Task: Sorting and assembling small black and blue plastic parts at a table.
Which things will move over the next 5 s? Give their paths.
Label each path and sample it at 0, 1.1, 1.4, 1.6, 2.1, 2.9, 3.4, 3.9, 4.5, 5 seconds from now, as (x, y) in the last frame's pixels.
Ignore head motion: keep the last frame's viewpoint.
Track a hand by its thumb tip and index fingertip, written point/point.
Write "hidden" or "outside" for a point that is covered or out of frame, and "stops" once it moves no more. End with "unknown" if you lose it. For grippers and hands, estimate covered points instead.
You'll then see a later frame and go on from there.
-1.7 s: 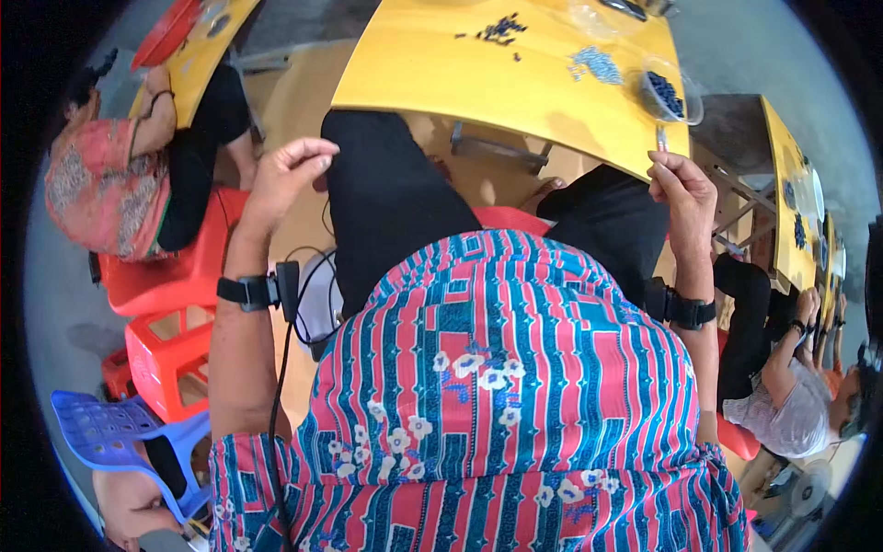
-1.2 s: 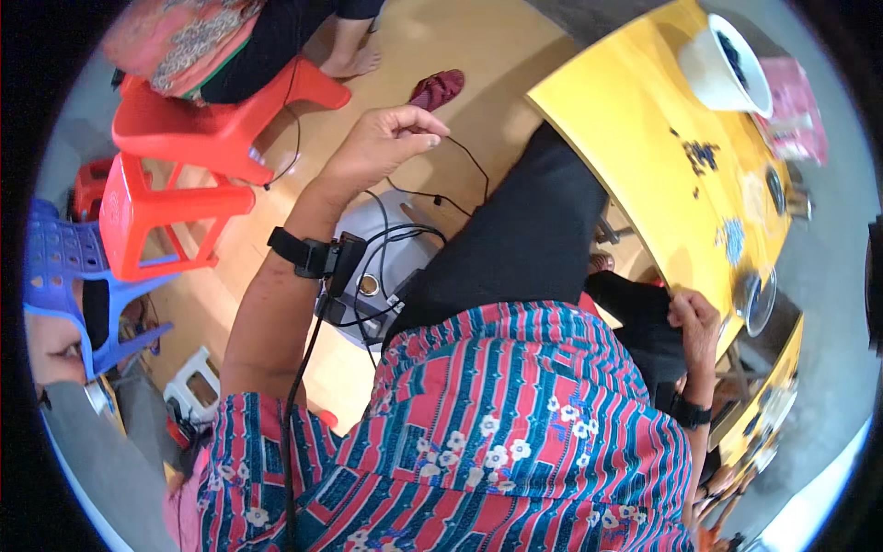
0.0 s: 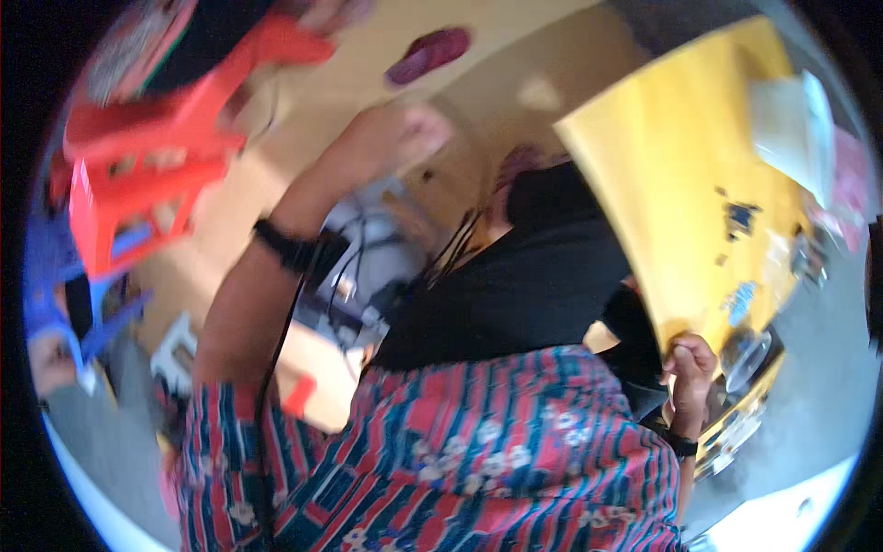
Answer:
small black plastic tube: hidden hidden hidden (700, 182) (693, 180) (672, 254) (657, 249) (658, 218) stops
left hand: (429, 148)/(433, 137) (670, 230)/(674, 227) (659, 209)/(661, 208) (659, 214)/(660, 213) (660, 215)/(660, 215) (663, 263)/(669, 247) (654, 257)/(656, 252) (655, 224)/(655, 221) (645, 223)/(646, 218) (650, 224)/(653, 220)
right hand: (679, 345)/(675, 341) (707, 244)/(708, 237) (711, 205)/(711, 194) (701, 193)/(702, 179) (695, 191)/(696, 180) (670, 260)/(673, 255) (652, 265)/(649, 261) (672, 228)/(676, 222) (658, 265)/(669, 258) (708, 386)/(716, 381)

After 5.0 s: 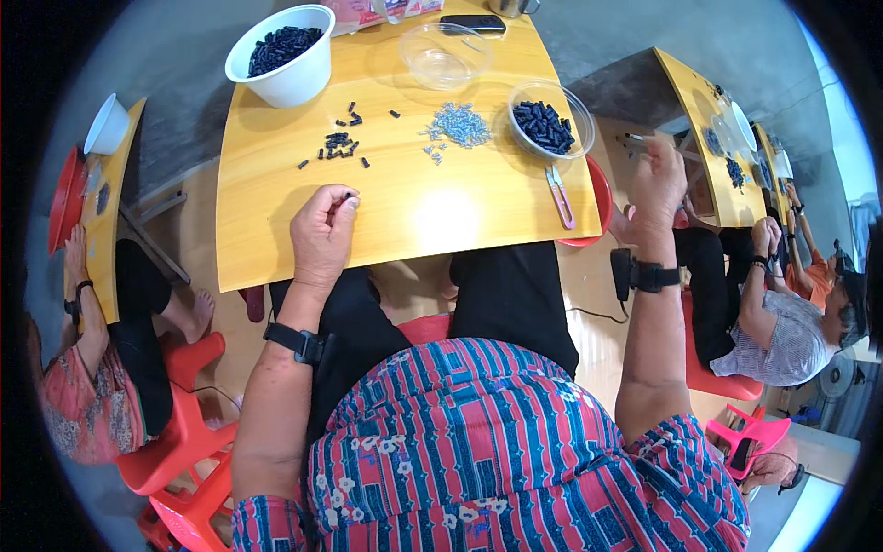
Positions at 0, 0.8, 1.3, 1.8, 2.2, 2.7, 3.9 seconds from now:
small black plastic tube: (349, 197) (349, 198) (358, 200) (358, 198) (358, 197) (362, 198) (370, 198)
right hand: (648, 156)/(646, 142) (371, 171)/(347, 167) (365, 191)/(364, 188) (353, 177)/(335, 172) (357, 187)/(351, 184) (368, 178)/(363, 178) (391, 198)/(383, 185)

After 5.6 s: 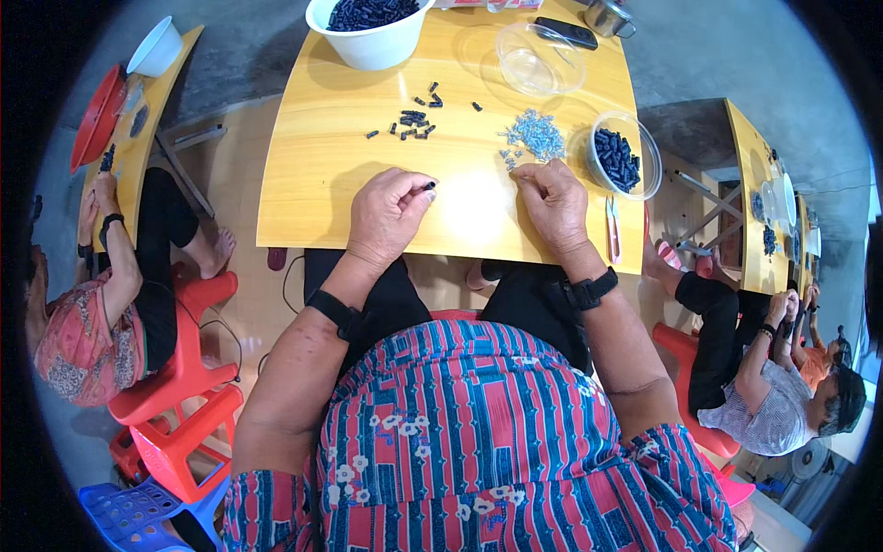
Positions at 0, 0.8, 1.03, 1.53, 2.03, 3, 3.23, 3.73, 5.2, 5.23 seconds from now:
small black plastic tube: (429, 185) (429, 186) (428, 187) (428, 187) (427, 188) (468, 168) (473, 172) (458, 166) (462, 187) (462, 187)
tiny light blue plastic insert: hidden hidden hidden hidden hidden (500, 170) (500, 172) (478, 154) (467, 184) (466, 184)
left hand: (426, 194)/(427, 186) (429, 196)/(427, 186) (425, 196)/(427, 188) (427, 196)/(428, 187) (429, 198)/(427, 189) (487, 175)/(491, 173) (488, 184)/(491, 168) (462, 169)/(473, 156) (457, 191)/(457, 177) (457, 192)/(457, 177)
right hand: (525, 179)/(519, 169) (527, 182)/(520, 177) (527, 178)/(519, 172) (525, 178)/(518, 174) (514, 176)/(509, 168) (515, 171)/(515, 166) (515, 171)/(516, 167) (520, 167)/(517, 161) (475, 186)/(474, 179) (475, 187)/(475, 179)

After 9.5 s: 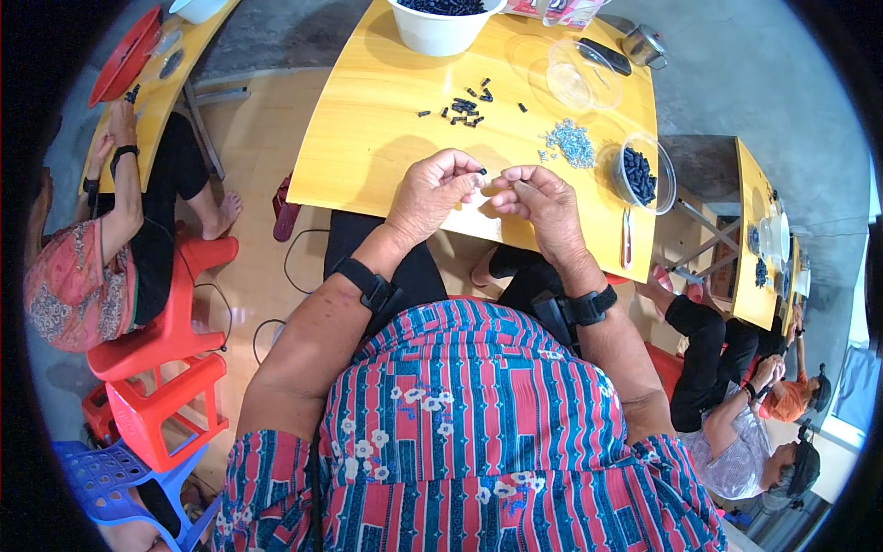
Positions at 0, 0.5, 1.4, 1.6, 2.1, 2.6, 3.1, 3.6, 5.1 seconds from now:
small black plastic tube: (516, 185) (511, 181) (500, 177) (500, 177) (499, 177) (496, 177) (498, 174) (493, 173) (495, 181)
right hand: (514, 185)/(503, 174) (512, 186)/(506, 166) (503, 181)/(500, 157) (505, 183)/(500, 156) (511, 179)/(494, 160) (506, 183)/(487, 161) (507, 179)/(504, 163) (501, 171)/(494, 165) (499, 179)/(489, 176)

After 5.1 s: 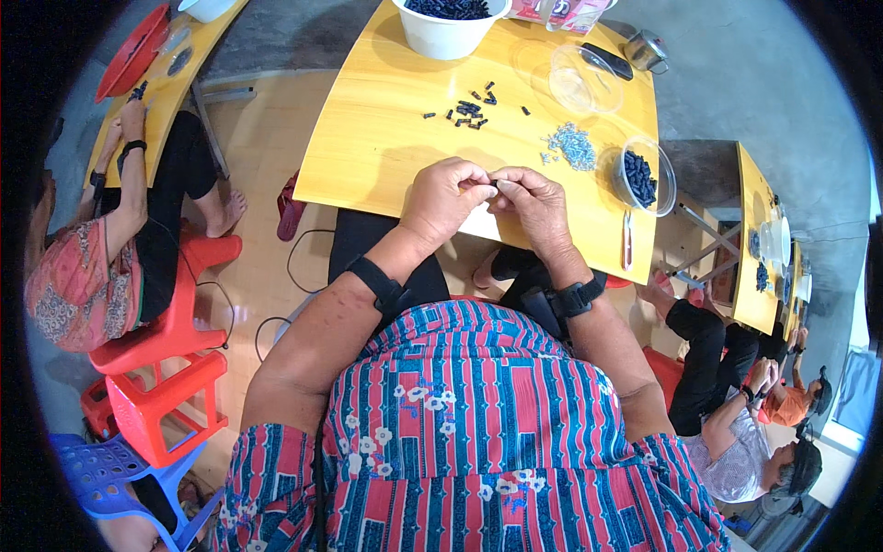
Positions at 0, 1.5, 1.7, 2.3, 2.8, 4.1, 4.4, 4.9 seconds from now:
small black plastic tube: (497, 184) hidden hidden hidden hidden (482, 189) (484, 195) (490, 201)
left hand: (489, 191)/(484, 187) (486, 203)/(483, 193) (483, 199)/(477, 179) (479, 207)/(476, 180) (480, 208)/(473, 176) (479, 195)/(479, 197) stops
right hand: (501, 182)/(490, 178) (461, 150)/(449, 134) (435, 172)/(433, 150) (420, 210)/(423, 170) (418, 218)/(422, 172) (487, 205)/(477, 178) (486, 212)/(479, 183) (487, 211)/(488, 181)

